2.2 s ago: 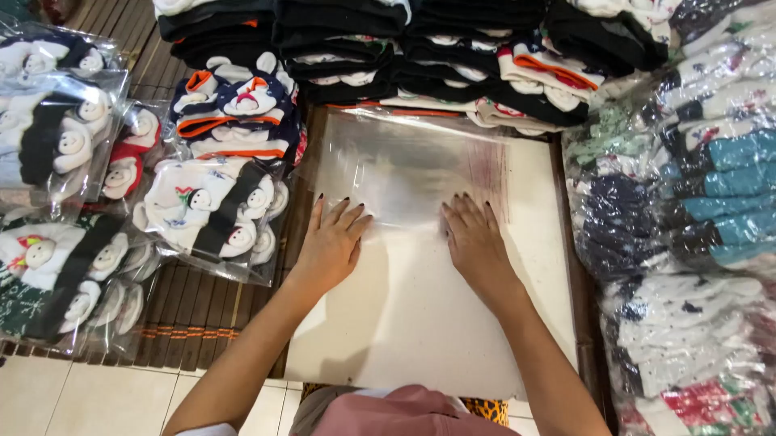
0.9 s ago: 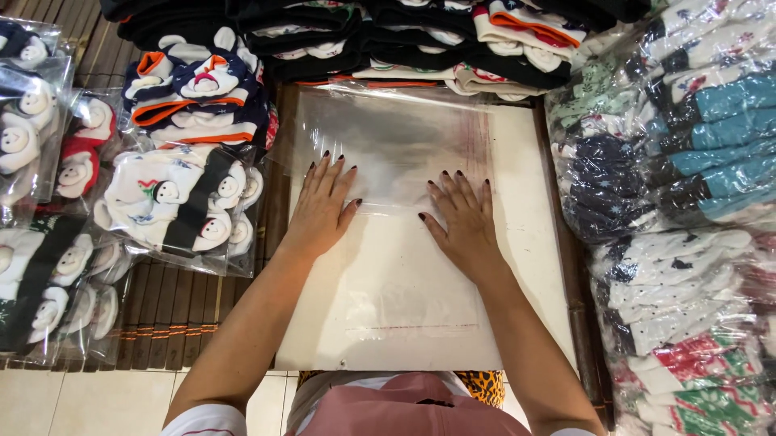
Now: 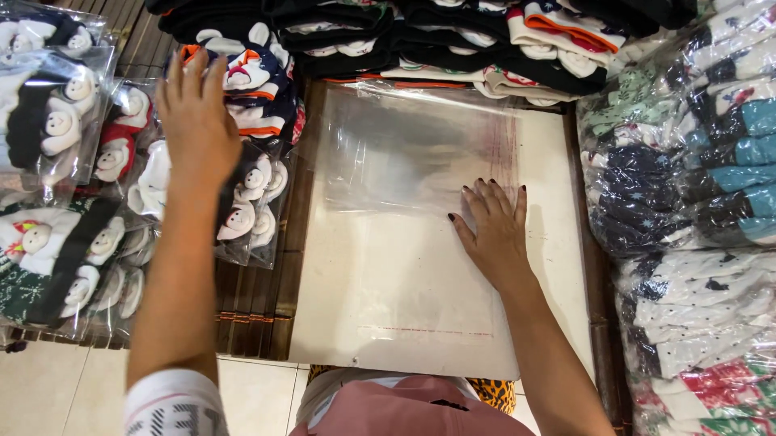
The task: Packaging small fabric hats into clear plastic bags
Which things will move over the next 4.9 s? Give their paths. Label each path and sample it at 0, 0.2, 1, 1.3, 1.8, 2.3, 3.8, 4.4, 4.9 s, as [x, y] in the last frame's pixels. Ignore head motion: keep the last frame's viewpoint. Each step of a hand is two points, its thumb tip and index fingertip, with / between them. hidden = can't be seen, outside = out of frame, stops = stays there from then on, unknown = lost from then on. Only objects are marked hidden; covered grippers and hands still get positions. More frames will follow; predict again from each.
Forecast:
navy and white baby hat with ears: [233, 73] [238, 72] [327, 32] [435, 166] [436, 180] [427, 183] [419, 177] [424, 175] [429, 176]
navy snowman baby bootie: hidden hidden hidden [399, 152] [410, 188] [402, 192] [376, 193] [398, 197] [403, 197]
navy snowman baby bootie: [246, 70] [247, 73] outside [463, 166] [458, 200] [454, 198] [416, 214] [431, 216] [442, 222]
left hand: [220, 114]/[219, 57] [217, 102]/[226, 64] [265, 2]/outside [438, 176]/[449, 157] [420, 223]/[423, 186] [420, 226]/[421, 189] [390, 189]/[386, 171] [415, 212]/[416, 186] [412, 212]/[418, 186]
right hand: [455, 218]/[467, 191] [455, 221]/[468, 192] [452, 225]/[465, 200] [492, 201]/[503, 174] [440, 230]/[450, 192] [448, 222]/[450, 193] [437, 224]/[424, 217] [424, 234]/[427, 208] [463, 219]/[479, 197]

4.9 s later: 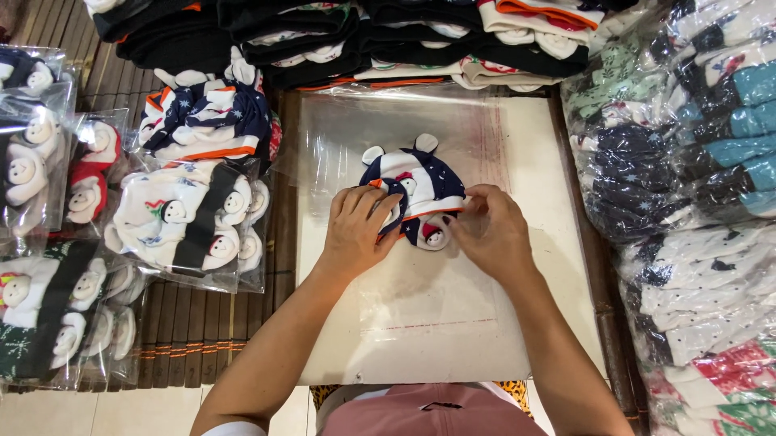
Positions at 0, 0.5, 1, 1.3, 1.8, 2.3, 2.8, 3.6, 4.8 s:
navy snowman baby bootie: [388, 206] [396, 200] [396, 210] [394, 208] [394, 208] [396, 205] [397, 206] [398, 201] [406, 225]
navy snowman baby bootie: [429, 231] [432, 233] [442, 225] stops
left hand: [400, 219]/[402, 193] [412, 221]/[417, 210] [407, 221]/[408, 187] [404, 223]/[390, 171] [401, 228]/[388, 171] [399, 228]/[389, 171] [401, 227]/[390, 171] [405, 227]/[376, 167] [404, 216]/[399, 214]
right hand: [453, 221]/[467, 197] [434, 219]/[449, 171] [453, 223]/[468, 167] [463, 228]/[473, 181] [465, 216]/[481, 175] [467, 199]/[478, 176] [442, 216]/[439, 207] [454, 216]/[454, 206] [435, 216]/[465, 215]

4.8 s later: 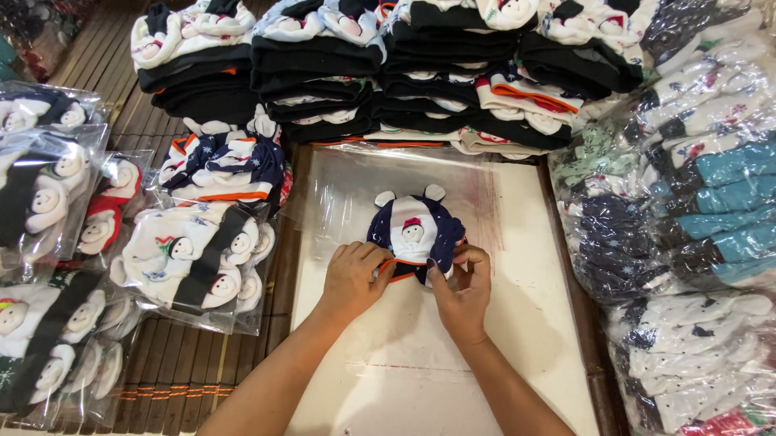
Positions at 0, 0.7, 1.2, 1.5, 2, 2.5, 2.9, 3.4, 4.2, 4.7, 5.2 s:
right hand: [426, 263]/[454, 264] [401, 285]/[402, 272] [404, 297]/[400, 269] [397, 299]/[401, 267] [392, 299]/[396, 269] [426, 284]/[423, 272] [444, 278]/[459, 252] [449, 263]/[459, 238] [418, 268]/[410, 262] [427, 259]/[422, 255] [427, 265]/[426, 259]

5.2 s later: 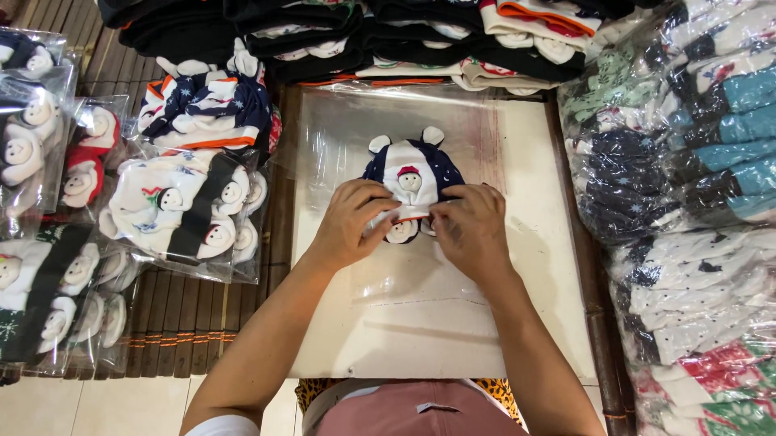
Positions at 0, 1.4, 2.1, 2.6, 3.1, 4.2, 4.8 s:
navy and white baby hat with ears: [412, 179] [412, 185] [390, 188] [440, 175] [456, 165] [562, 189] [563, 242]
clear plastic bag: [418, 245] [418, 245] [418, 245] [418, 245] [461, 261] [446, 166] [437, 199]
left hand: [397, 220]/[398, 206] [392, 214]/[368, 189] [389, 219]/[363, 170] [394, 315]/[409, 253] [396, 290]/[404, 273] [408, 228]/[401, 193] [403, 262]/[400, 231]
right hand: [436, 217]/[434, 211] [439, 207]/[467, 186] [381, 241]/[390, 208] [452, 205]/[451, 197] [471, 188]/[465, 185] [583, 241]/[584, 213] [591, 286]/[586, 263]

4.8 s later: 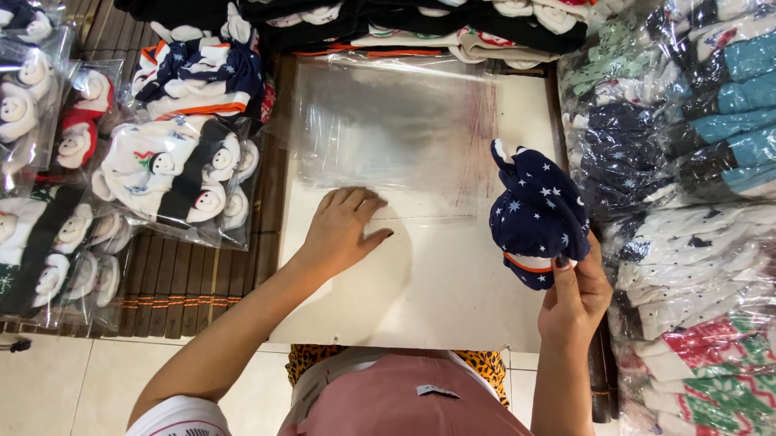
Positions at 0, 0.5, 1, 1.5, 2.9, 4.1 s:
navy and white baby hat with ears: [538, 214] [540, 215] [527, 220] [414, 246] [421, 195] [447, 206]
clear plastic bag: [410, 163] [413, 155] [404, 129] [393, 145] [414, 140] [444, 189]
left hand: [386, 234]/[383, 203] [387, 228]/[387, 207] [376, 176]/[376, 172] [392, 209]/[384, 164] [473, 261]/[486, 227] [418, 272]/[407, 212]
right hand: [562, 258]/[560, 236] [560, 261]/[561, 239] [548, 265]/[546, 243] [447, 286]/[436, 261] [457, 251]/[443, 237] [471, 249]/[465, 216]

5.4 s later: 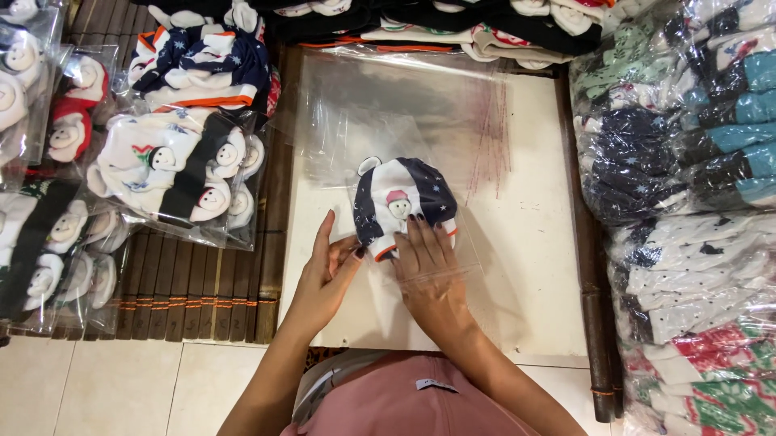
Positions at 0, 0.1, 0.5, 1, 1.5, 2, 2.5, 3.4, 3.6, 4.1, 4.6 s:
navy and white baby hat with ears: [404, 203] [406, 206] [386, 225] [370, 220] [373, 219] [404, 215] [433, 162] [434, 169] stops
navy snowman baby bootie: hidden hidden hidden [356, 275] [358, 273] [386, 268] [404, 165] [416, 224] stops
navy snowman baby bootie: hidden hidden hidden [404, 263] [405, 265] [430, 266] [467, 168] [456, 220] [456, 220] hidden hidden
clear plastic bag: [400, 200] [405, 204] [388, 224] [370, 215] [369, 208] [404, 209] [432, 163] [431, 185] stops
left hand: [357, 257]/[329, 216] [360, 254]/[339, 217] [352, 251]/[367, 247] [325, 232]/[272, 196] [352, 287]/[326, 250] [357, 279]/[342, 241] [368, 170]/[367, 154] [395, 203]/[404, 168] [429, 172]/[430, 130] [424, 194]/[423, 144] [424, 202]/[425, 148]
right hand: [392, 262]/[398, 231] [402, 255]/[402, 236] [369, 300]/[378, 246] [417, 351]/[394, 320] [421, 268]/[438, 232] [465, 270]/[464, 230] [512, 156]/[501, 144] [531, 219]/[538, 175] [441, 171]/[461, 118] [427, 190]/[448, 145] [427, 193]/[450, 148]

